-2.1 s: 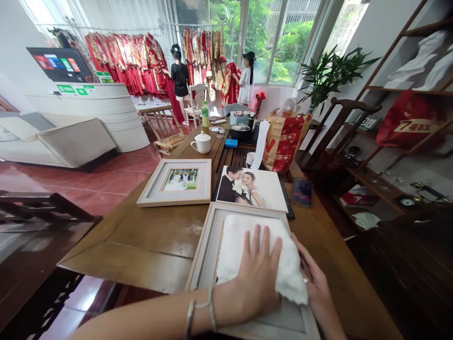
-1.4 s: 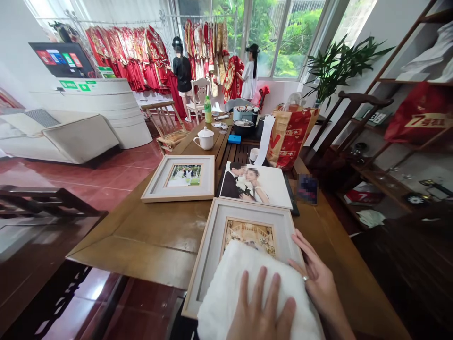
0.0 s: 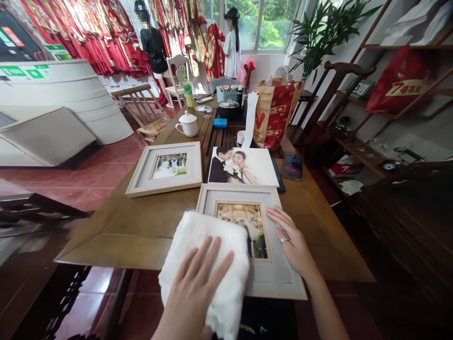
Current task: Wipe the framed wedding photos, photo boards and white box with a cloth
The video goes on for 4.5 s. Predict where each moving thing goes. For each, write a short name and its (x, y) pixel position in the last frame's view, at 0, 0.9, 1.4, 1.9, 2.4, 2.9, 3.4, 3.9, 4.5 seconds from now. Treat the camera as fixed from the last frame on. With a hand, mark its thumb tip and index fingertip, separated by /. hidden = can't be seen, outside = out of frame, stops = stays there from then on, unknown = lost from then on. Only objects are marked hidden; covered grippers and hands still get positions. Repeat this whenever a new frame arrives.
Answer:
white folded cloth: (206, 268) (207, 267) (213, 202) (205, 288) (219, 200) (221, 276) (228, 281) (240, 232) (236, 220)
left hand: (194, 310)/(232, 252) (194, 311)/(228, 252) (217, 221)/(225, 191) (189, 331)/(228, 263) (230, 217)/(236, 187) (211, 316)/(251, 258) (227, 329)/(260, 264) (260, 258)/(261, 216) (244, 246)/(259, 217)
right hand: (276, 226)/(264, 213) (276, 227)/(265, 213) (276, 227)/(265, 213) (275, 227)/(265, 214) (275, 227)/(266, 212) (276, 227)/(266, 213) (276, 227)/(267, 212) (276, 230)/(268, 217) (276, 229)/(271, 233)

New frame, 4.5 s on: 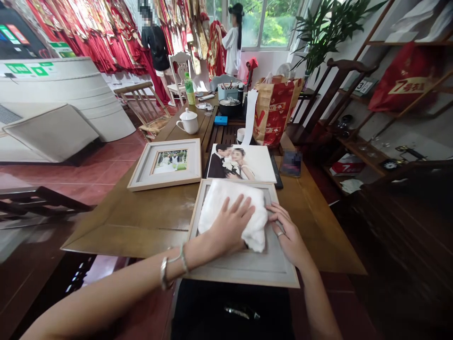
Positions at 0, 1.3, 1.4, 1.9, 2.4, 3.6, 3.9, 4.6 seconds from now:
white folded cloth: (233, 213) (213, 218) (210, 198) (188, 287) (212, 197) (234, 254) (232, 245) (236, 225)
left hand: (240, 238)/(256, 211) (215, 244)/(234, 209) (214, 220)/(229, 189) (171, 334)/(220, 269) (219, 217)/(231, 186) (250, 287)/(260, 237) (246, 276)/(258, 230) (253, 253)/(262, 220)
right hand: (272, 223)/(267, 227) (272, 224)/(260, 216) (272, 223)/(260, 216) (273, 222)/(262, 214) (272, 223)/(261, 213) (272, 222)/(263, 212) (272, 223)/(263, 212) (273, 222)/(266, 216)

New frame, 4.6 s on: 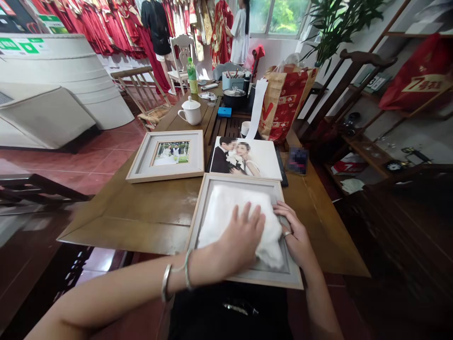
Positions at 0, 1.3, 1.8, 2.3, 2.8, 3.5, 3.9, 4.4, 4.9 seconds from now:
white folded cloth: (240, 223) (232, 223) (232, 247) (224, 196) (205, 284) (208, 193) (196, 271) (213, 185) (215, 265)
left hand: (257, 252)/(266, 218) (247, 246)/(256, 213) (246, 271)/(258, 234) (232, 220)/(248, 188) (201, 319)/(242, 270) (207, 215)/(225, 185) (173, 313)/(224, 254) (215, 204)/(229, 175) (196, 309)/(242, 252)

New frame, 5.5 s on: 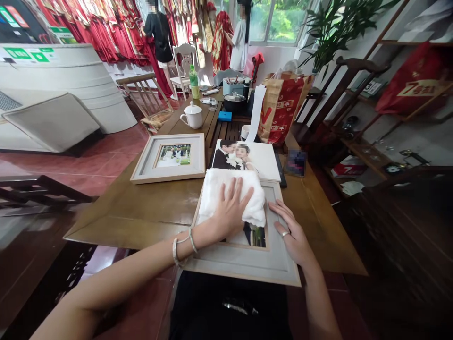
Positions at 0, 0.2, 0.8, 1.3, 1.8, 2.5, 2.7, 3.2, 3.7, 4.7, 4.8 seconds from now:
white folded cloth: (231, 197) (232, 244) (252, 189) (253, 266) (234, 206) (212, 215) (214, 194) (193, 273) (212, 192) (230, 206) (234, 195)
left hand: (240, 222)/(252, 190) (241, 274)/(259, 231) (255, 211)/(272, 189) (270, 295)/(276, 251) (245, 227)/(254, 200) (209, 238)/(232, 206) (211, 217)/(231, 188) (165, 318)/(221, 257) (209, 212)/(230, 183) (237, 231)/(253, 198) (243, 217)/(255, 187)

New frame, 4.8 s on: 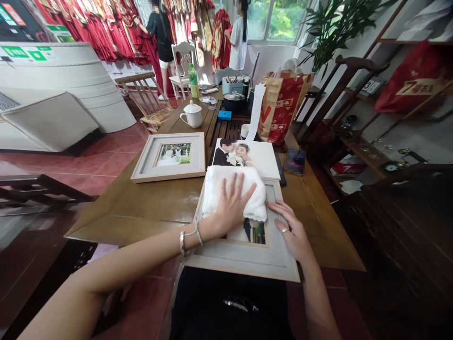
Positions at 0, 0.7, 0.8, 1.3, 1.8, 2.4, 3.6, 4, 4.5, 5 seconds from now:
white folded cloth: (234, 194) (238, 246) (235, 221) (236, 262) (246, 193) (234, 212) (239, 261) (228, 204) (224, 255) (214, 187)
left hand: (242, 215)/(254, 186) (253, 273)/(264, 232) (249, 247)/(258, 211) (250, 286)/(261, 239) (249, 214)/(266, 188) (240, 240)/(258, 214) (250, 279)/(262, 243) (236, 226)/(252, 198) (221, 280)/(253, 242) (212, 210)/(229, 182)
right hand: (276, 219)/(268, 206) (276, 218)/(268, 209) (276, 218)/(268, 213) (276, 218)/(267, 206) (275, 219)/(269, 221) (277, 218)/(267, 212) (276, 218)/(268, 207) stops

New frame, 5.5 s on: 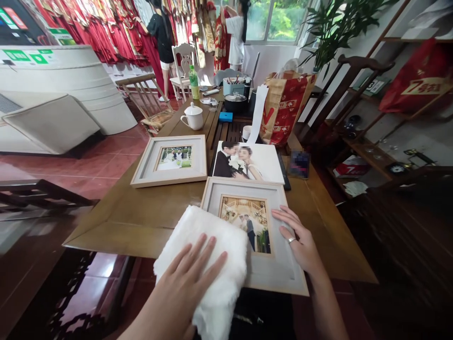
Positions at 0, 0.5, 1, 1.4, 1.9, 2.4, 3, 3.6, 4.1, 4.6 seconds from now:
white folded cloth: (202, 264) (215, 200) (208, 237) (216, 248) (223, 209) (226, 265) (238, 205) (253, 257) (245, 200) (241, 219)
left hand: (177, 310)/(227, 253) (222, 218)/(230, 188) (203, 268)/(234, 227) (213, 282)/(240, 233) (231, 233)/(246, 202) (231, 304)/(256, 249) (247, 226)/(260, 196) (262, 287)/(279, 247) (250, 222)/(271, 196) (255, 241)/(265, 213)

